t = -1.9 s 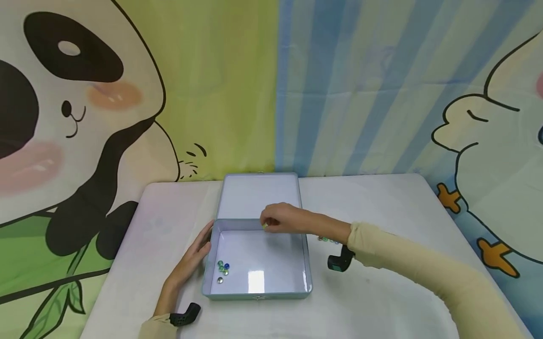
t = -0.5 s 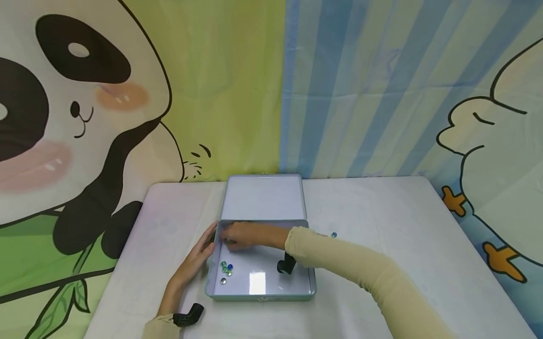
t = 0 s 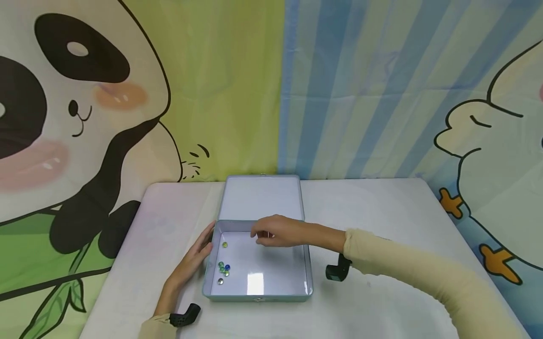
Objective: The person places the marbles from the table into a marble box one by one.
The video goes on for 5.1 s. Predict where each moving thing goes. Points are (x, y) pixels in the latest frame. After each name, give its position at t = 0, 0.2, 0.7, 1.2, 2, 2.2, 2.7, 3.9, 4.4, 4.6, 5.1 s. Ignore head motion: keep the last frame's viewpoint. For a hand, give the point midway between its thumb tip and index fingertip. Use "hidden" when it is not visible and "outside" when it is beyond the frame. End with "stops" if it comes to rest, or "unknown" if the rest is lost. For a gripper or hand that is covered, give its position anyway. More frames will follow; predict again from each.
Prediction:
blue glass marble: hidden hidden (339, 243) (338, 242) (330, 231) (308, 224) (261, 230) (225, 242) (224, 241) (225, 255) (225, 255)
right hand: (252, 243) (277, 235) (340, 248) (336, 248) (326, 235) (304, 230) (256, 235) (222, 248) (222, 248) (232, 247) (294, 225)

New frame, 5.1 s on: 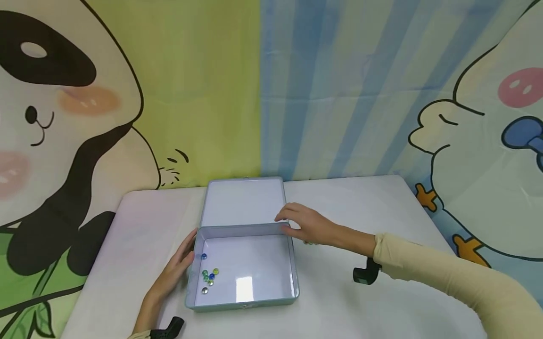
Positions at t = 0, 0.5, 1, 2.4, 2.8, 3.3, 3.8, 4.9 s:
teal-blue glass marble: (316, 235) (316, 235) (315, 234) (283, 227) (239, 242) (218, 251) (211, 251) (208, 266)
right hand: (278, 228) (319, 233) (315, 239) (282, 231) (236, 249) (215, 255) (208, 256) (299, 229)

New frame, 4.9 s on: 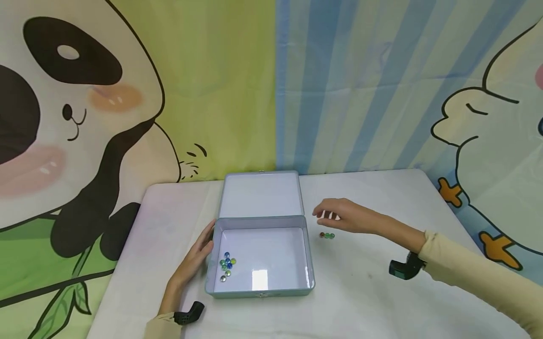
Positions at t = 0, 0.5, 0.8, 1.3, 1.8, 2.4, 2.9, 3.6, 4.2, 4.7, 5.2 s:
clear dark green marble: (332, 235) (332, 235) (332, 235) (333, 236) (333, 231) (299, 226) (260, 229) (240, 243) (233, 249) stops
right hand: (314, 223) (343, 231) (336, 237) (332, 239) (332, 233) (299, 229) (260, 233) (241, 246) (245, 240) (308, 222) (327, 235)

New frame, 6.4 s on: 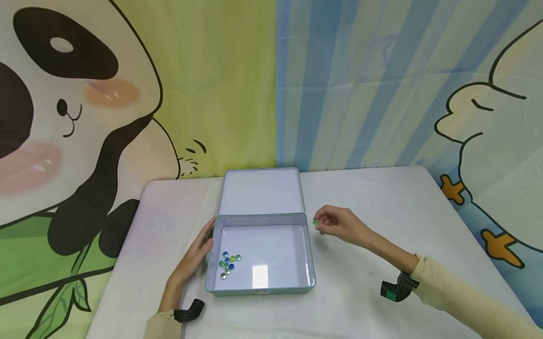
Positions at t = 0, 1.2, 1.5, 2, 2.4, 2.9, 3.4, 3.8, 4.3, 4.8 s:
light green marble: (316, 223) (230, 237) (226, 239) stops
red-brown marble: (322, 232) (322, 232) (322, 232) (322, 232) (322, 232) (322, 232) (322, 232) (322, 231) (324, 227) (310, 226)
right hand: (315, 227) (232, 240) (227, 243) (227, 241) (264, 233) (347, 238) (340, 244) (322, 235) (321, 229) (309, 231)

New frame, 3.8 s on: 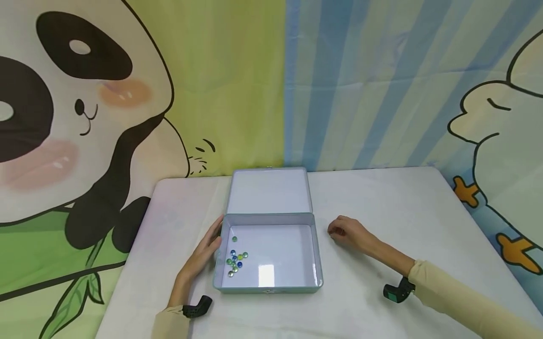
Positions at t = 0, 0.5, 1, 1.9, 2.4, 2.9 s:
red-brown marble: (330, 232) (331, 227) (318, 226) (251, 238) stops
right hand: (330, 235) (328, 230) (316, 231) (248, 242) (248, 244) (252, 237)

